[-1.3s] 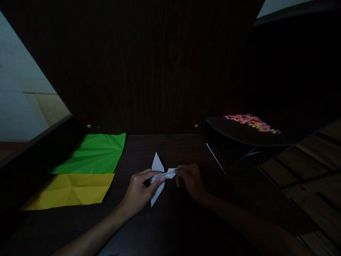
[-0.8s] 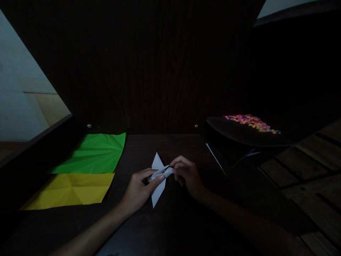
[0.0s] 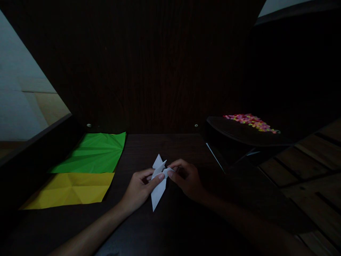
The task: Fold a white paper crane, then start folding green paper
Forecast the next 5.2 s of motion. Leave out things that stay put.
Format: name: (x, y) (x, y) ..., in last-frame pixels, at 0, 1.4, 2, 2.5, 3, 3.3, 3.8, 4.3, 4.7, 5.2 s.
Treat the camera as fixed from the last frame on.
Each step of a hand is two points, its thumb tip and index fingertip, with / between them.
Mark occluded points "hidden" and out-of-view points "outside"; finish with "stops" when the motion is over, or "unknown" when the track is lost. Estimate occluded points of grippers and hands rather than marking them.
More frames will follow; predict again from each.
left hand: (165, 177)/(164, 181) (163, 174)/(162, 180) (162, 173)/(161, 179) (160, 171)/(159, 177) (162, 174)/(160, 180) (161, 173)/(159, 180) (161, 172)/(160, 177) (158, 171)/(159, 175) (160, 174)/(162, 174) (161, 177)/(163, 173)
right hand: (168, 172)/(169, 171) (170, 170)/(171, 172) (171, 169)/(170, 172) (172, 169)/(171, 173) (171, 172)/(169, 167) (170, 172)/(170, 168) (171, 170)/(174, 170) (171, 173)/(172, 167) (171, 171)/(170, 167) (174, 161)/(173, 165)

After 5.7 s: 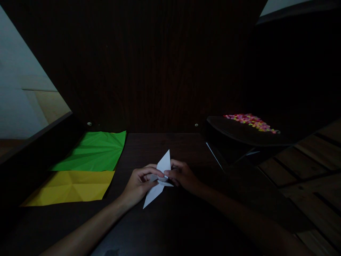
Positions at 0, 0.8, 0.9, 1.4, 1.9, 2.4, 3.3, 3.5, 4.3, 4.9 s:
left hand: (161, 183)/(164, 178) (164, 180)/(155, 161) (164, 179)/(157, 164) (168, 184)/(165, 188) (166, 189)/(163, 189) (166, 178)/(164, 187) (166, 180)/(162, 185) (166, 178)/(161, 185) (165, 176)/(160, 184) (164, 175)/(161, 182)
right hand: (165, 172)/(167, 174) (164, 173)/(167, 178) (165, 172)/(167, 178) (166, 179)/(168, 186) (164, 180)/(170, 188) (166, 175)/(169, 183) (167, 172)/(169, 180) (166, 170)/(169, 179) stops

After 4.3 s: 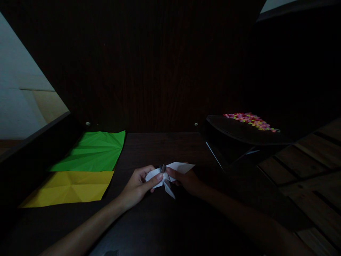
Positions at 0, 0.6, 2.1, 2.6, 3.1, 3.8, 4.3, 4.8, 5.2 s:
left hand: (164, 176)/(159, 184) (163, 175)/(160, 182) (161, 172)/(156, 182) (161, 172)/(156, 182) (162, 171)/(155, 182) (162, 171)/(155, 182) (162, 171)/(155, 182) (163, 172)/(160, 182) (162, 178)/(161, 165)
right hand: (167, 168)/(168, 175) (167, 168)/(170, 176) (168, 166)/(171, 171) (169, 166)/(171, 169) (169, 165)/(171, 169) (169, 164)/(171, 169) stops

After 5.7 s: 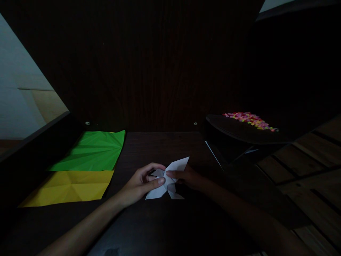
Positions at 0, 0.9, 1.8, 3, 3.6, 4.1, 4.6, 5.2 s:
white paper crane: (167, 179) (165, 181) (157, 169) (160, 172) (159, 172) (159, 171) (157, 176) (157, 175)
left hand: (165, 180)/(166, 170) (166, 183)/(164, 176) (158, 169)/(156, 163) (161, 172)/(159, 167) (161, 171)/(159, 168) (160, 173)/(157, 167) (152, 167)/(157, 170) (157, 165)/(156, 169)

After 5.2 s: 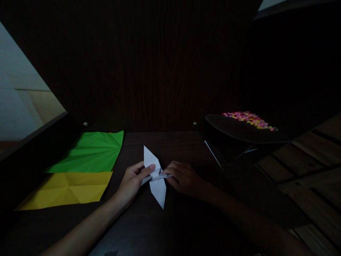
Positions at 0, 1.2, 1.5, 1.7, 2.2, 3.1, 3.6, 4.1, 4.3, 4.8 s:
white paper crane: (156, 176) (153, 169) (156, 169) (156, 168) (156, 169) (157, 165) (154, 159) (156, 159) stops
left hand: (156, 166)/(155, 170) (151, 161)/(150, 158) (152, 163)/(151, 159) (152, 162)/(150, 159) (149, 162)/(149, 159) (150, 162)/(147, 168) (147, 158)/(145, 164) (145, 160)/(144, 155) (147, 162)/(145, 157) (144, 163)/(144, 158)
right hand: (166, 177)/(163, 176) (160, 177)/(162, 177) (160, 175)/(160, 176) (161, 174)/(164, 176) (163, 173)/(165, 176) (165, 167)/(166, 168) (169, 157)/(168, 158) (172, 156)/(169, 158) (173, 156)/(170, 157) (174, 154)/(169, 151)

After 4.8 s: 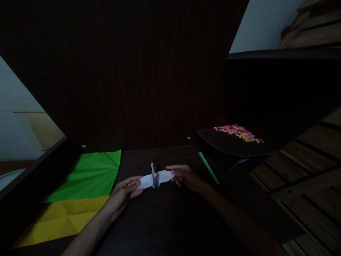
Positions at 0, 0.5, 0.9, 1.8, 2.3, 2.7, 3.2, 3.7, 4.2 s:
white paper crane: (155, 178) (158, 176) (159, 177) (162, 176) (156, 184) stops
left hand: (142, 183)/(142, 178) (144, 187)/(143, 182) (147, 191)/(146, 184) (150, 204)/(149, 210) (157, 206)/(160, 194) (155, 203)/(158, 194) (155, 202)/(157, 194) (153, 203)/(157, 196) (153, 199)/(157, 193)
right hand: (171, 172)/(166, 168) (163, 186)/(162, 182) (166, 185)/(162, 182) (169, 184)/(167, 186) (163, 191)/(161, 197) (162, 194)/(159, 199) (160, 198)/(158, 203) stops

